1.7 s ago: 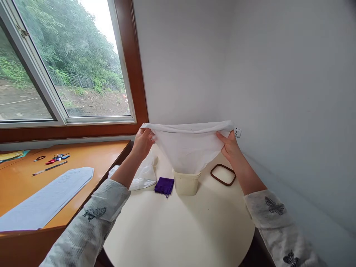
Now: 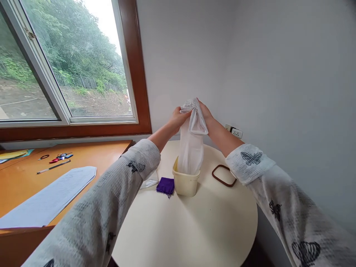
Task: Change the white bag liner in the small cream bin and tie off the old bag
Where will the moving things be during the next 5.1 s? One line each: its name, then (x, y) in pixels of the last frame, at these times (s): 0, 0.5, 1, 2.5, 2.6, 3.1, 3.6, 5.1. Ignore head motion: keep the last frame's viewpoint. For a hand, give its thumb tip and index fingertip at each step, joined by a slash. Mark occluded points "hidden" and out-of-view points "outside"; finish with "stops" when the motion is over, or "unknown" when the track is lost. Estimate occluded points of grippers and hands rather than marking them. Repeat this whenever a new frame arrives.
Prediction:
white bag liner with trash: (191, 141) (190, 141) (187, 139) (188, 130) (188, 130) (179, 135) (166, 159) (177, 190)
left hand: (197, 111)/(189, 109) (190, 111)/(187, 112) (184, 108)/(182, 111) (192, 143)/(189, 142) (190, 141)/(188, 141) (171, 137)/(173, 135) (164, 155)/(168, 151) (186, 169)/(184, 171)
right hand: (193, 97)/(190, 108) (191, 96)/(194, 107) (200, 135)/(189, 126) (180, 92)/(186, 100) (182, 89)/(187, 99) (216, 77)/(210, 93) (197, 96)/(198, 100) (198, 175)/(193, 173)

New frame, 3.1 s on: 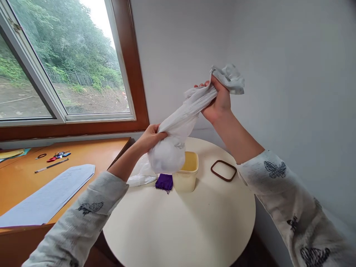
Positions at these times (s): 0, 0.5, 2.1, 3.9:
white bag liner with trash: (175, 133) (162, 160) (175, 190) (173, 204)
left hand: (168, 136)/(169, 134) (160, 155)/(165, 151) (184, 168)/(182, 170) (179, 184)/(175, 186)
right hand: (215, 70)/(208, 88) (194, 92)/(196, 96) (197, 174)/(192, 171) (188, 182)/(183, 178)

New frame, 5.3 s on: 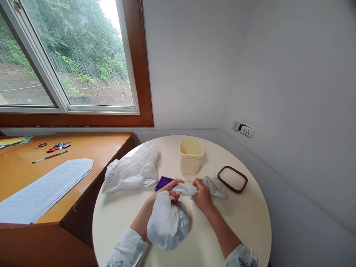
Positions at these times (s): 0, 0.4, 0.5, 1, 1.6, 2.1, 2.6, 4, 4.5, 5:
white bag liner with trash: (171, 214) (172, 212) (173, 211) (179, 204) (185, 201) (187, 202) (183, 205) (187, 200) (183, 224) (182, 222)
right hand: (197, 192)/(193, 189) (193, 186)/(189, 181) (194, 186)/(189, 181) (193, 191)/(193, 191) (198, 190)/(198, 193) (196, 211)/(193, 212) unknown

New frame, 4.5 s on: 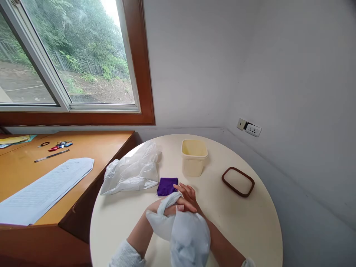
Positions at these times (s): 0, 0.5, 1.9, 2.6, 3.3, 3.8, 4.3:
white bag liner with trash: (185, 234) (184, 229) (190, 211) (189, 202) (183, 189) (185, 189) (190, 192)
right hand: (175, 203)/(172, 189) (185, 194)/(181, 195) (194, 193)/(194, 182) (209, 179)/(208, 178) (180, 198)/(179, 191) (185, 196)/(183, 196) (193, 190)/(192, 191)

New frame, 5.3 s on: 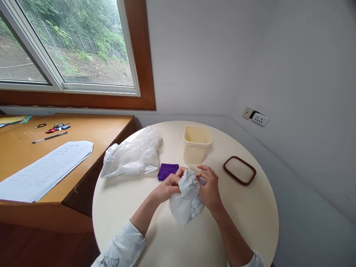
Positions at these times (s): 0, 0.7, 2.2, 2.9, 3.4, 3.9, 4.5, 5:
white bag liner with trash: (186, 198) (182, 187) (183, 204) (229, 160) (223, 134) (219, 143) stops
left hand: (188, 191)/(186, 195) (177, 166)/(183, 168) (185, 174)/(185, 178) (183, 174)/(186, 176) (182, 174)/(186, 177) (181, 175)/(185, 177) (170, 171)/(174, 172) (165, 174)/(169, 173)
right hand: (197, 178)/(196, 182) (198, 172)/(195, 169) (189, 192)/(184, 189) (242, 156)/(240, 156) (221, 132)/(220, 133) (216, 149)/(218, 145) (207, 163)/(208, 159) unknown

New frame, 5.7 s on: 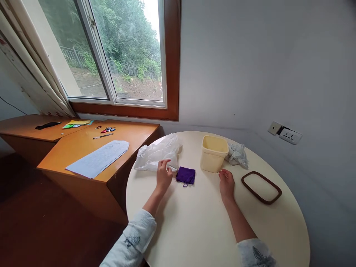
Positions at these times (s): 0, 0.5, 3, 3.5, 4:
empty white plastic bag: (159, 154) (160, 154) (202, 174) (182, 164) (165, 155)
left hand: (168, 169)/(171, 160) (154, 166)/(157, 165) (177, 171)/(180, 171) unknown

